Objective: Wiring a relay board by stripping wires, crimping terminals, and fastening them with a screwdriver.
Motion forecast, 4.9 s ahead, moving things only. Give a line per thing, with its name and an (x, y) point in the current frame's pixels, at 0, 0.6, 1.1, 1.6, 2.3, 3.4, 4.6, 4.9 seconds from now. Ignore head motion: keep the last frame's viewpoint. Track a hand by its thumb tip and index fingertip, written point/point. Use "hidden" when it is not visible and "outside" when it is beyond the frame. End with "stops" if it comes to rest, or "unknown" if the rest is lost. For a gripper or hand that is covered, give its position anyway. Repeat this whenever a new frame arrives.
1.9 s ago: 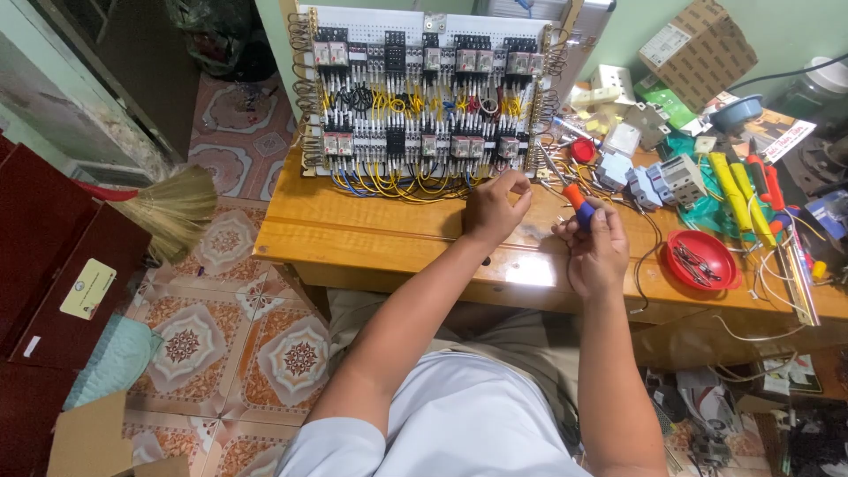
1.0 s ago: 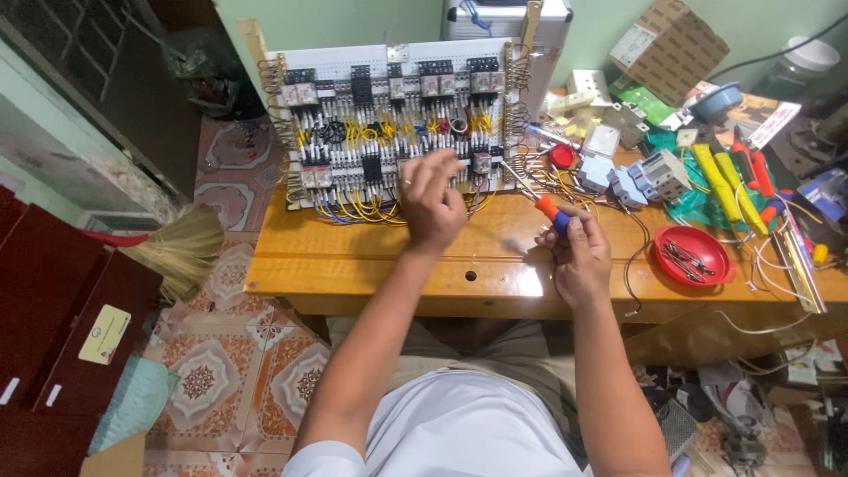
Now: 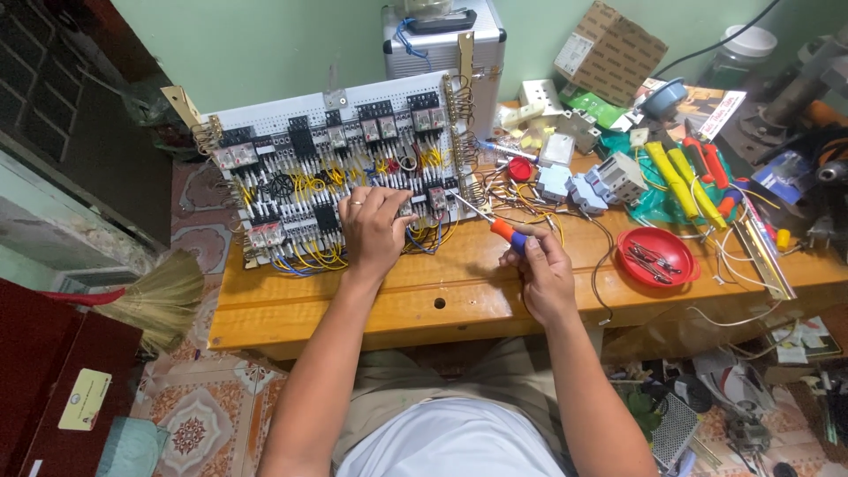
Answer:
orange and blue screwdriver: (501, 228) (528, 221) (580, 361) (561, 358) (561, 357) (557, 355) (558, 353) (554, 361)
short yellow wire with white ends: hidden hidden hidden hidden hidden (542, 179) (542, 149) (553, 155)
left hand: (416, 212)/(407, 195) (416, 231)/(408, 210) (497, 239)/(492, 226) (532, 176)/(538, 180) (526, 187)/(538, 182) (536, 178)/(545, 172) (542, 152)/(547, 136) (556, 154)/(557, 141)
right hand: (534, 242)/(522, 227) (557, 241)/(543, 224) (552, 389)/(543, 384) (536, 375)/(532, 372) (537, 376)/(533, 369) (533, 373)/(527, 363) (534, 370)/(528, 362) (528, 377)/(526, 370)

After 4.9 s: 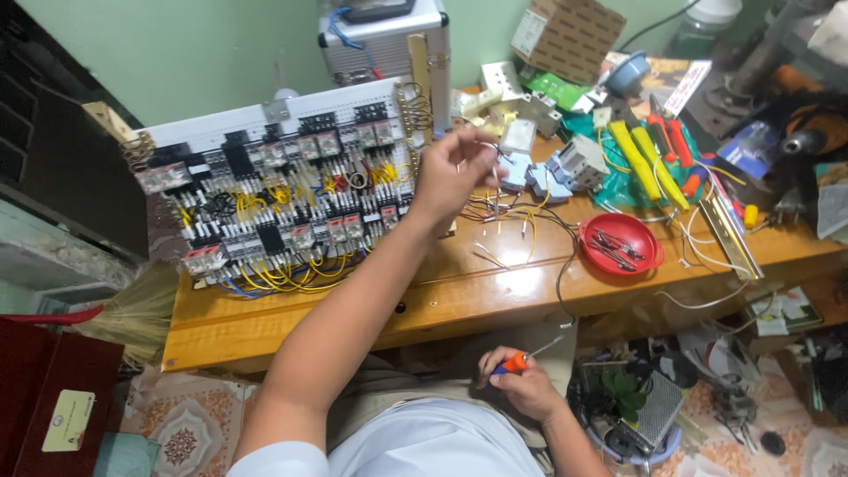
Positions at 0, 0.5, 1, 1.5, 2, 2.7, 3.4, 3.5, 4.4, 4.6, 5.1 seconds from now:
orange and blue screwdriver: (515, 363) (484, 356) (444, 301) (455, 288) (439, 305) (443, 311) (439, 314) (438, 314) (449, 309) (441, 326) (449, 312)
short yellow wire with white ends: (493, 154) (429, 331) (388, 311) (375, 279) (373, 294) (376, 311) (386, 308) (386, 307) (394, 290) (395, 293) (401, 301)
left hand: (495, 153)/(496, 139) (428, 301)/(432, 282) (390, 349)/(399, 284) (375, 294)/(378, 257) (367, 307)/(377, 273) (371, 335)/(385, 298) (386, 309)/(397, 298) (387, 308)/(395, 299) (385, 287)/(387, 284) (388, 291)/(386, 286) (399, 292)/(402, 291)
right hand: (490, 381)/(488, 373) (429, 357)/(422, 350) (398, 316)/(404, 321) (406, 285)/(404, 283) (392, 307)/(391, 310) (397, 320)/(400, 326) (394, 326)/(400, 331) (395, 328)/(400, 332) (404, 304)/(404, 307) (403, 304)/(401, 301) (408, 309)/(406, 311)

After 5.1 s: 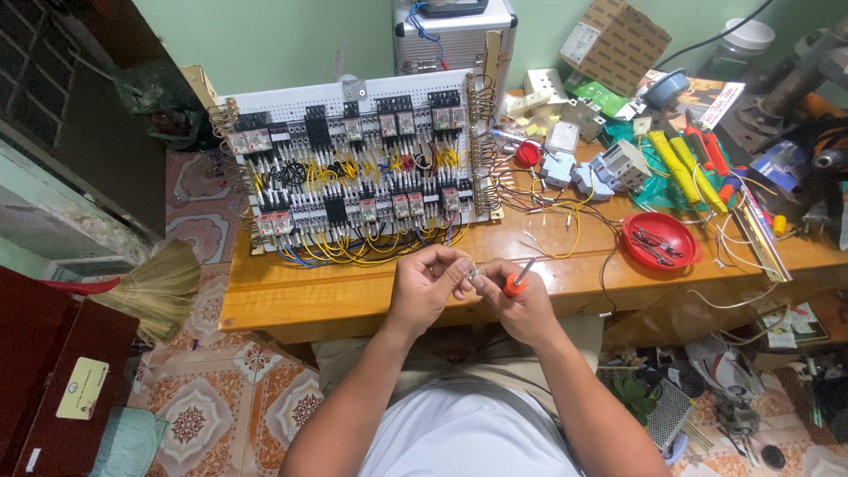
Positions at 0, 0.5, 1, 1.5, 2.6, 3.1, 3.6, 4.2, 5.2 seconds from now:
orange and blue screwdriver: (515, 284) (527, 262) (558, 227) (538, 203) (494, 193) (494, 191) (496, 189) (495, 197) (490, 203)
short yellow wire with white ends: (470, 270) (486, 212) (484, 158) (482, 167) (476, 169) stops
left hand: (470, 261)/(471, 261) (486, 210)/(489, 211) (480, 159)/(489, 156) (484, 161)/(489, 160) (477, 166)/(477, 163) stops
right hand: (476, 278)/(474, 280) (492, 255)/(495, 241) (551, 252)/(560, 214) (540, 212)/(547, 206) (479, 203)/(471, 196) (484, 213)/(472, 199) (489, 213)/(476, 196) (484, 212)/(481, 201) (488, 208)/(491, 203)

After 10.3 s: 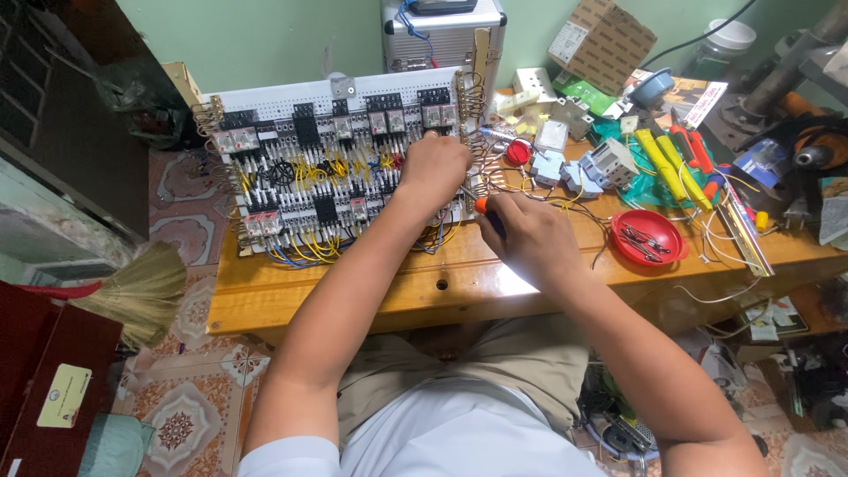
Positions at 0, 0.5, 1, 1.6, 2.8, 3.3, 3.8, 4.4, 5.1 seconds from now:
left hand: (457, 160)/(458, 174) (461, 171)/(467, 164) (468, 174)/(472, 164) (455, 165)/(467, 165) (461, 174)/(471, 162) (438, 169)/(470, 158) (450, 165)/(461, 161) (458, 166)/(462, 162) (459, 169)/(459, 164)
right hand: (480, 219)/(492, 210) (479, 221)/(488, 211) (481, 220)/(488, 210) (481, 217)/(489, 209) (485, 223)/(491, 214) (487, 223)/(494, 213) (478, 217)/(489, 212) (460, 220)/(477, 206) (480, 209)/(474, 201)

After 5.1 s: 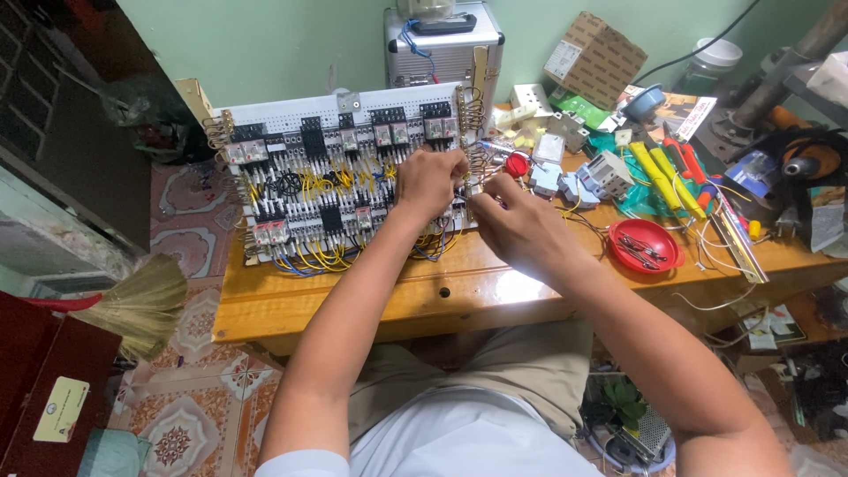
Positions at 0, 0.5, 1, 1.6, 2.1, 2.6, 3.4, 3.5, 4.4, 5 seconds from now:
orange and blue screwdriver: (490, 200) (485, 199) (486, 202) (488, 199) (519, 203) (529, 210) (532, 215) (532, 214) (531, 220) (494, 209)
right hand: (481, 217)/(476, 209) (484, 227)/(461, 204) (476, 222)/(467, 206) (485, 222)/(467, 206) (502, 214)/(490, 203) (508, 221)/(500, 217) (510, 226)/(502, 222) (510, 225)/(501, 223) (511, 228)/(502, 227) (505, 218)/(500, 219)

